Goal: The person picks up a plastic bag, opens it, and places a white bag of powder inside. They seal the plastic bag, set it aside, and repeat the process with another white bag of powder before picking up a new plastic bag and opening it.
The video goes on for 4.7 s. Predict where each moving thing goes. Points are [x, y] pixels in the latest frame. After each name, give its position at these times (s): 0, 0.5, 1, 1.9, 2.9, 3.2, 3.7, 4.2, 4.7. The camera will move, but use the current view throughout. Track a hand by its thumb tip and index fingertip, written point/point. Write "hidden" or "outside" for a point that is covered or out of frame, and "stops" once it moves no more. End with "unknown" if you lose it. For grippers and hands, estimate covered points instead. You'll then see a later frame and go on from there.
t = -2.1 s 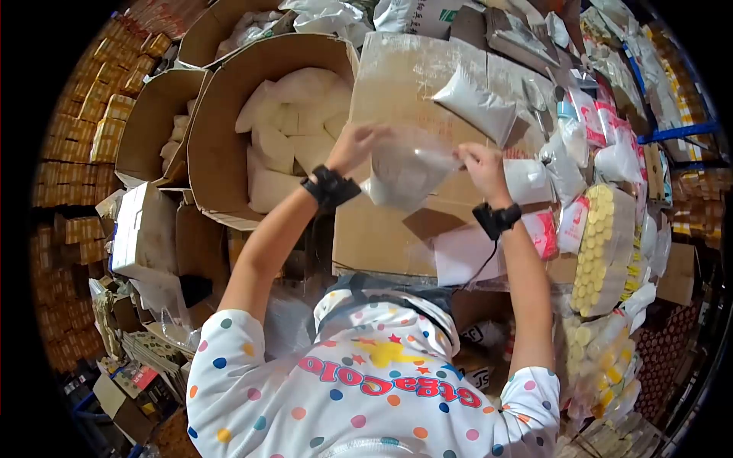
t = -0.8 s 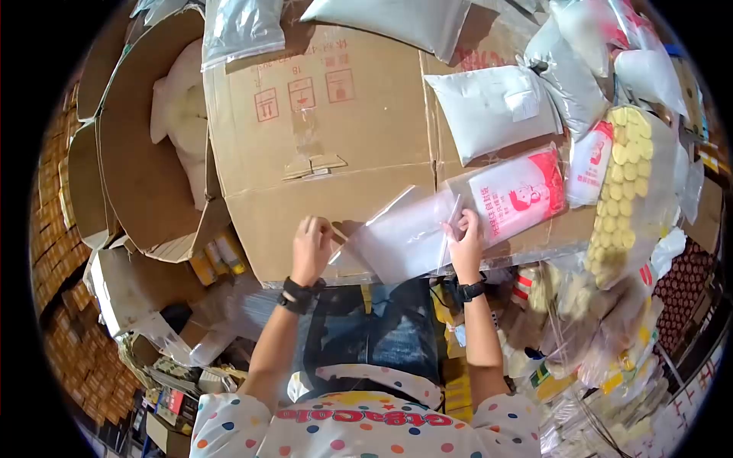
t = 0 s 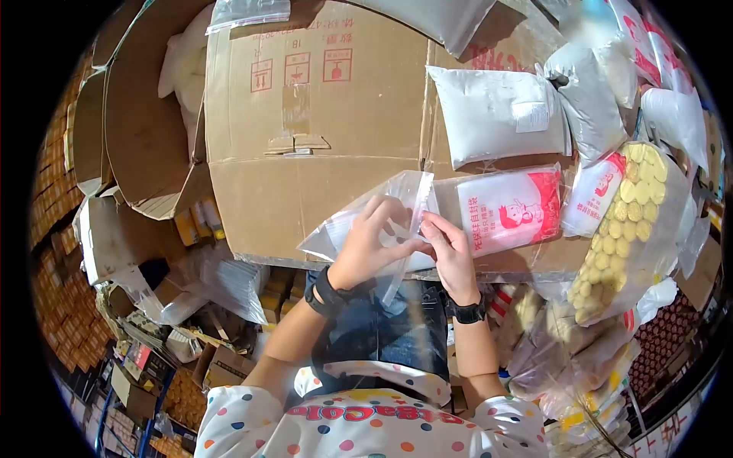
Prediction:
clear zip bag: [372, 223] [373, 220] [371, 219] [356, 221] [210, 131] [278, 130] [275, 128] [286, 108] [288, 110]
white powder bag with label: [499, 114] [499, 114] [499, 114] [499, 114] [478, 103] [406, 136] [394, 138] [360, 119] [378, 120]
left hand: [414, 242]/[407, 219] [408, 234]/[405, 222] [406, 235]/[405, 225] [379, 254]/[373, 248] [237, 173]/[241, 154] [343, 138]/[342, 122] [350, 134]/[341, 109] [341, 152]/[336, 144] [350, 160]/[344, 146]
right hand: [426, 222]/[414, 213] [417, 224]/[412, 213] [416, 224]/[414, 215] [385, 248]/[392, 247] [505, 119]/[456, 84] [438, 160]/[391, 132] [397, 147]/[357, 128] [362, 163]/[337, 115] [357, 141]/[358, 104]

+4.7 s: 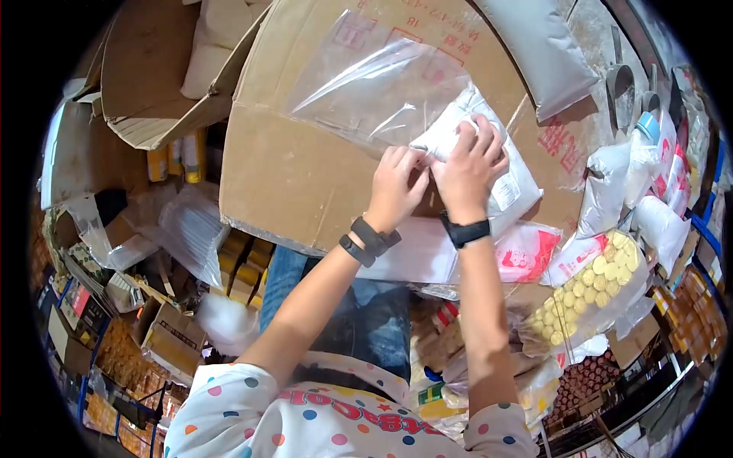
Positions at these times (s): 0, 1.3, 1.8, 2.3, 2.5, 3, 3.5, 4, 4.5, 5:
clear zip bag: [378, 89] [476, 86] [495, 92] [492, 97] [488, 103] [484, 95] [474, 95] [425, 195] [386, 228] [320, 317]
white powder bag with label: [481, 158] [490, 181] [481, 173] [481, 184] [478, 189] [489, 176] [474, 183] [419, 285] [391, 294] [320, 309]
left hand: [424, 173]/[425, 157] [455, 146]/[450, 139] [448, 132]/[444, 124] [452, 135]/[459, 140] [452, 158]/[457, 151] [462, 172]/[464, 152] [452, 172]/[450, 153] [403, 237]/[400, 239] [374, 268]/[370, 266] [256, 318]/[263, 311]
right hand: [432, 155]/[460, 128] [522, 153]/[504, 149] [507, 172]/[503, 160] [507, 173]/[491, 165] [506, 180]/[490, 171] [505, 188]/[517, 178] [489, 200]/[491, 186] [459, 285]/[454, 282] [434, 279]/[430, 275] [395, 353]/[406, 357]

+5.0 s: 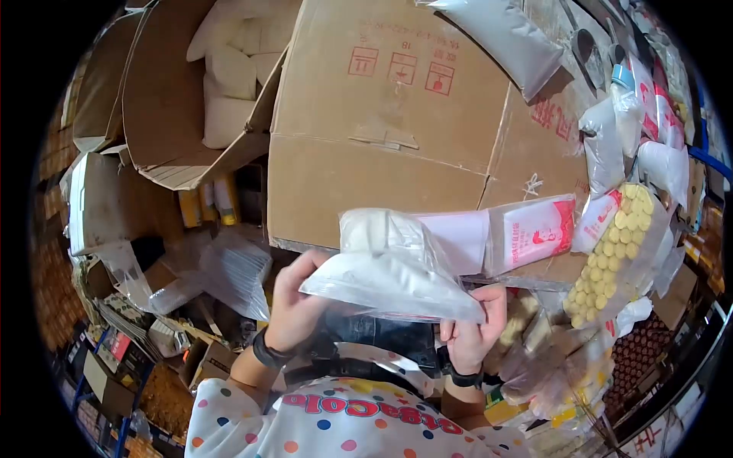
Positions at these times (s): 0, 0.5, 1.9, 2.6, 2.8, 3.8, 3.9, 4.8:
clear zip bag: [389, 273] [348, 211] [316, 282] [336, 245] [341, 239] [333, 228] [343, 225] [329, 241]
white powder bag with label: [389, 261] [346, 198] [313, 270] [336, 242] [341, 236] [333, 225] [342, 222] [330, 236]
left hand: [333, 284]/[339, 276] [283, 218]/[279, 206] [244, 272]/[241, 254] [278, 224]/[276, 209] [291, 234]/[285, 215] [359, 276]/[397, 251] [367, 261]/[400, 240] [293, 269]/[291, 204]
right hand: [458, 299]/[468, 300] [423, 232]/[429, 217] [405, 297]/[411, 287] [412, 262]/[417, 249] [320, 267]/[317, 252] [412, 271]/[408, 262] [418, 271]/[416, 263] [388, 286]/[397, 214]

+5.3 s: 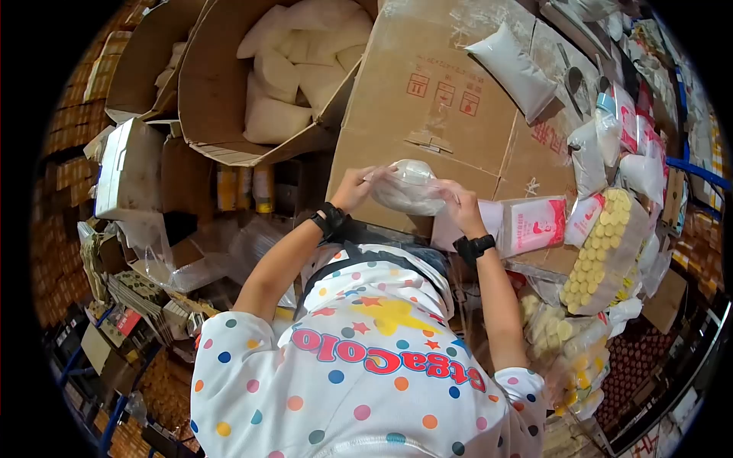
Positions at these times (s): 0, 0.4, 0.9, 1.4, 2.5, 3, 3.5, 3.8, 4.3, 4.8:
white powder bag with label: [410, 188] [411, 186] [418, 189] [421, 192] [406, 188] [405, 192] [401, 197] [398, 197] [399, 197] [411, 190]
left hand: [383, 172]/[394, 171] [378, 153]/[387, 170] [397, 194]/[407, 186] [395, 179]/[402, 180] [386, 172]/[386, 171] [387, 175]/[388, 174] stops
right hand: [439, 189]/[434, 186] [448, 167]/[444, 189] [460, 176]/[447, 183] [453, 194]/[448, 199] [398, 198]/[400, 191] [408, 181]/[413, 176] [396, 179]/[398, 175] [394, 182]/[395, 177] [397, 184]/[401, 181] [439, 201]/[442, 184]

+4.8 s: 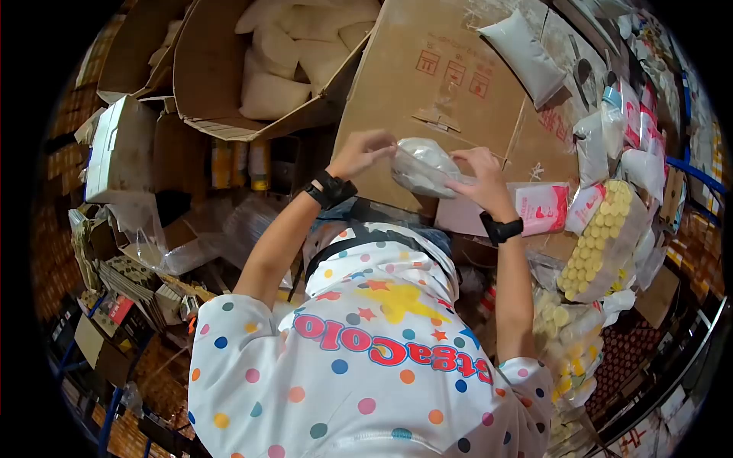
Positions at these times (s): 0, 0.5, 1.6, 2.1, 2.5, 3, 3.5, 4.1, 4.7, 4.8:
clear zip bag: [426, 168] [431, 168] [434, 171] [412, 159] [432, 168] [424, 166] [423, 165] [450, 53] [443, 12] [443, 12]
white powder bag with label: [424, 166] [431, 164] [435, 168] [415, 156] [432, 164] [421, 162] [422, 161] [446, 57] [444, 9] [444, 9]
left hand: [394, 153]/[394, 148] [429, 176]/[429, 169] [430, 171]/[433, 168] [472, 193]/[472, 186] [433, 171]/[431, 166] [387, 158]/[389, 155] [393, 176]/[396, 169] outside [422, 188]/[421, 186] [430, 211]/[427, 208]
right hand: [452, 178]/[456, 161] [458, 186]/[462, 177] [476, 192]/[480, 190] [482, 193]/[486, 192] [481, 191]/[487, 192] [482, 190]/[486, 192] [464, 196]/[464, 194] [546, 45]/[542, 43] [479, 210]/[480, 185] [477, 219]/[482, 186]

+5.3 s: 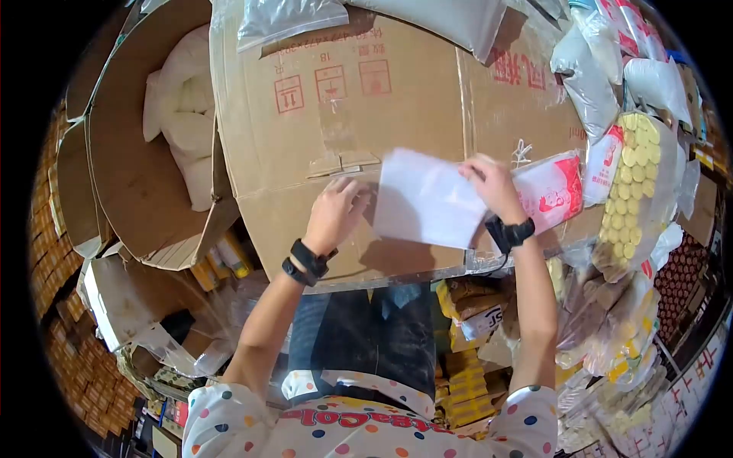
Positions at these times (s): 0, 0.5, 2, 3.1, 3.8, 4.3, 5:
stack of clear zip bags: [429, 200] [435, 149] [377, 174] [386, 163] [387, 161] [403, 173] [403, 173]
clear zip bag: hidden hidden hidden [458, 160] [480, 180] [524, 191] [503, 205]
left hand: [365, 201]/[366, 191] [444, 212]/[435, 179] [383, 185]/[375, 170] [364, 170]/[347, 137] [440, 204]/[452, 165] [511, 242]/[503, 207] [487, 246]/[472, 205]
right hand: [466, 170]/[465, 170] [470, 186]/[467, 178] [440, 190]/[444, 178] [475, 161]/[482, 160] [498, 158]/[496, 159] [510, 217]/[502, 209] [494, 225]/[488, 204]

